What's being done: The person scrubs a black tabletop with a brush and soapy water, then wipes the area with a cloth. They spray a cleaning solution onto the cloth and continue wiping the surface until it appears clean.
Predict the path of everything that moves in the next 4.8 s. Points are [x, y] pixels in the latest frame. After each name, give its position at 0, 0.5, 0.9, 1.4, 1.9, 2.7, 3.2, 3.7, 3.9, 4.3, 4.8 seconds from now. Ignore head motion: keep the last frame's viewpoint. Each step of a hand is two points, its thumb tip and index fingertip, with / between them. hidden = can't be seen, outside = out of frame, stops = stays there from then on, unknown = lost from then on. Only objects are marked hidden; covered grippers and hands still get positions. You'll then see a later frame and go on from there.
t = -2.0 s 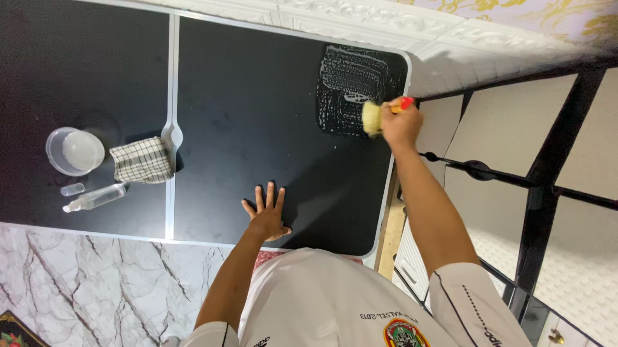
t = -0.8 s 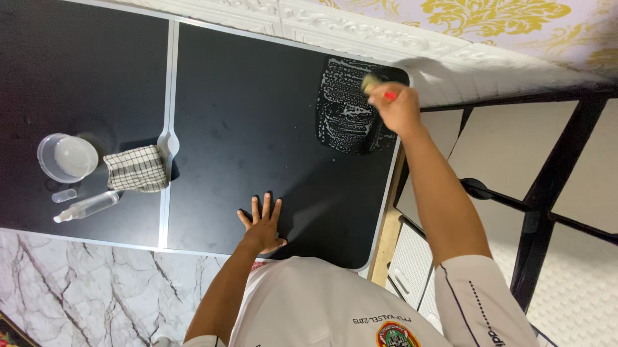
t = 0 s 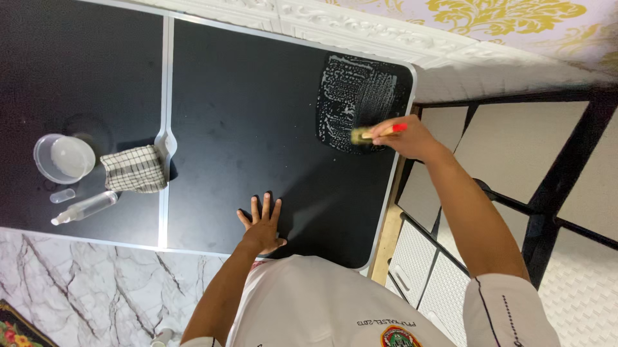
paintbrush with yellow, red-tipped handle: [375, 134] [390, 90] [386, 106] [350, 146] [354, 90] [400, 86] [405, 99] [405, 105] [399, 109] [391, 134] [383, 158]
left hand: [285, 243]/[278, 201] [285, 246]/[279, 203] [290, 216]/[292, 187] [355, 175]/[348, 135] [349, 108]/[351, 95] [394, 103]/[405, 95] [399, 117]/[410, 111] [396, 109]/[407, 104] [393, 124]/[401, 120] [384, 146]/[394, 140] [381, 169]/[386, 164]
right hand: [375, 142]/[373, 138] [380, 100]/[379, 95] [381, 113]/[379, 108] [348, 149]/[349, 138] [344, 210]/[356, 174] [332, 243]/[338, 189] stops

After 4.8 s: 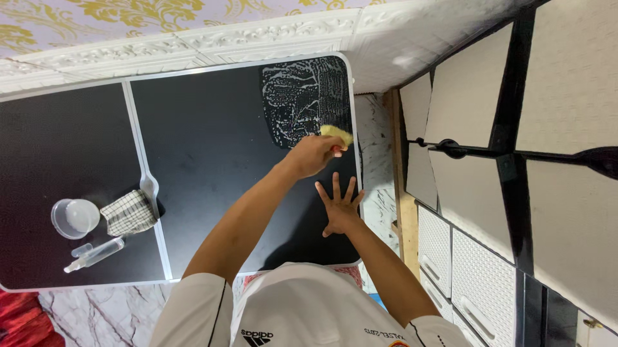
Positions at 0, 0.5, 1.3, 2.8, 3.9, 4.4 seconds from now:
paintbrush with yellow, red-tipped handle: [336, 140] [335, 146] [275, 141] [270, 146] [350, 131] [307, 128]
left hand: [338, 151]/[341, 145] [335, 159]/[338, 151] [257, 154]/[270, 149] [280, 163]/[278, 156] [356, 134]/[348, 134] [312, 143]/[314, 133]

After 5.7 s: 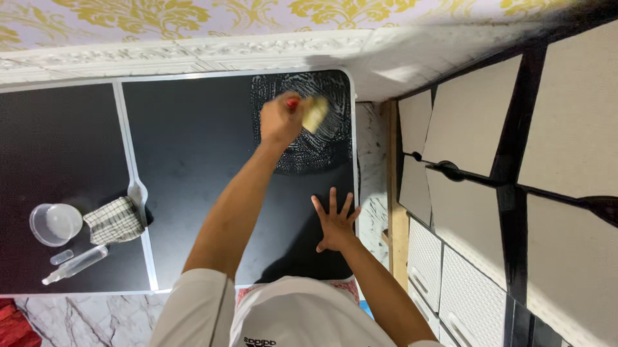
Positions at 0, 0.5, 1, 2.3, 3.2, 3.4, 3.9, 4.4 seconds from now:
paintbrush with yellow, red-tipped handle: [307, 110] [335, 140] [344, 137] [311, 164] [278, 122] [297, 115] [210, 160] [15, 298]
left hand: [306, 99]/[302, 97] [332, 132]/[334, 126] [343, 137]/[343, 132] [310, 168]/[308, 161] [289, 133]/[293, 121] [289, 112]/[290, 104] [191, 171]/[200, 162] [37, 321]/[42, 307]
right hand: [319, 252]/[314, 197] [319, 251]/[313, 196] [319, 250]/[312, 196] [321, 250]/[315, 195] [322, 250]/[317, 194] [321, 251]/[317, 194] [320, 245]/[314, 190] [342, 233]/[337, 179]

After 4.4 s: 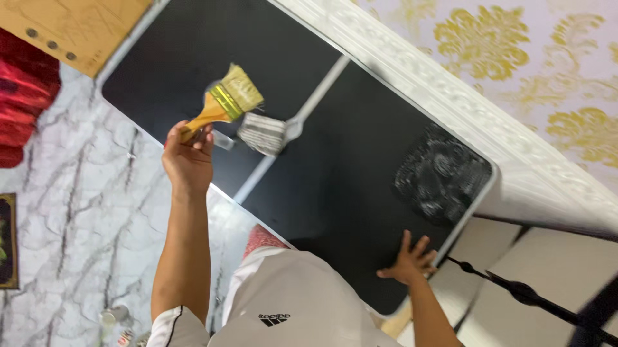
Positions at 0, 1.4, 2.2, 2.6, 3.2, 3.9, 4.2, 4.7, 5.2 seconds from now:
paintbrush with yellow, red-tipped handle: [219, 105] [235, 115] [225, 97] stops
black-and-white checkered cloth: [262, 133] [262, 133] [269, 165] [270, 194] [345, 275] [387, 254] [439, 247] [445, 242] [459, 238]
left hand: [173, 130]/[185, 125] [209, 116]/[206, 114] [162, 201]/[159, 195] [232, 205]/[242, 200] [330, 254]/[337, 249] [366, 233]/[363, 216] [343, 210]/[344, 194] [358, 196]/[359, 177] [353, 198]/[353, 177]
right hand: [378, 275]/[409, 232] [312, 209]/[323, 194] [284, 181]/[289, 164] [287, 207]/[293, 193] [354, 278]/[349, 245] [380, 254]/[388, 247] [428, 253]/[446, 248] [407, 250]/[417, 240] [418, 250]/[434, 239]

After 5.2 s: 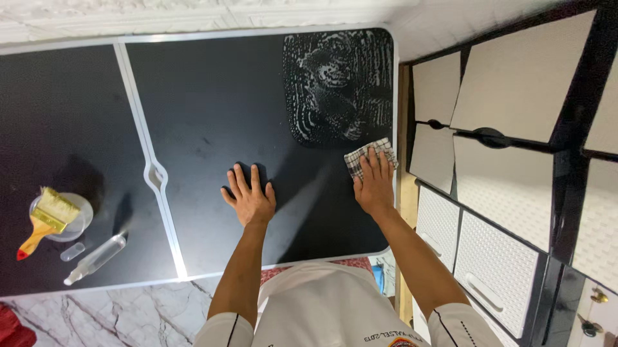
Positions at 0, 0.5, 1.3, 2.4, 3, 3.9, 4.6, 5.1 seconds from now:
black-and-white checkered cloth: [371, 160] [374, 112] [374, 42] [296, 78] [343, 145] [305, 51] [303, 136] [321, 143]
right hand: [358, 177]/[364, 157] [360, 132]/[367, 109] [357, 61]/[365, 33] [282, 102]/[284, 74] [325, 162]/[332, 139] [281, 68]/[291, 38] [289, 160]/[291, 133] [299, 160]/[311, 133]

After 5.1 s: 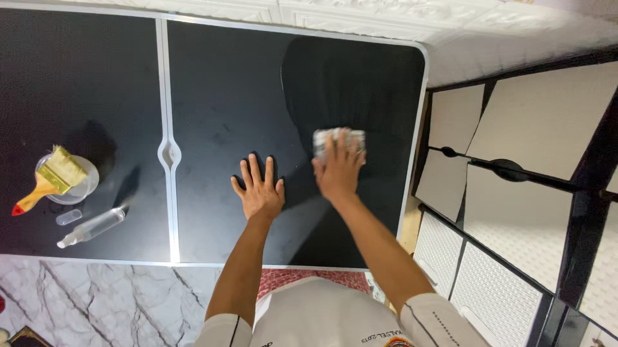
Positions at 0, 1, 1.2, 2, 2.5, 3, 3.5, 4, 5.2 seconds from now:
black-and-white checkered cloth: [339, 147] [331, 146] [384, 126] [396, 75] [387, 51] [398, 162] [411, 77] [399, 152] [295, 51]
right hand: [315, 161]/[330, 135] [313, 166]/[321, 139] [359, 138]/[376, 112] [367, 88]/[387, 58] [360, 69]/[383, 35] [374, 173]/[394, 149] [384, 91]/[408, 61] [372, 161]/[394, 138] [265, 68]/[283, 29]

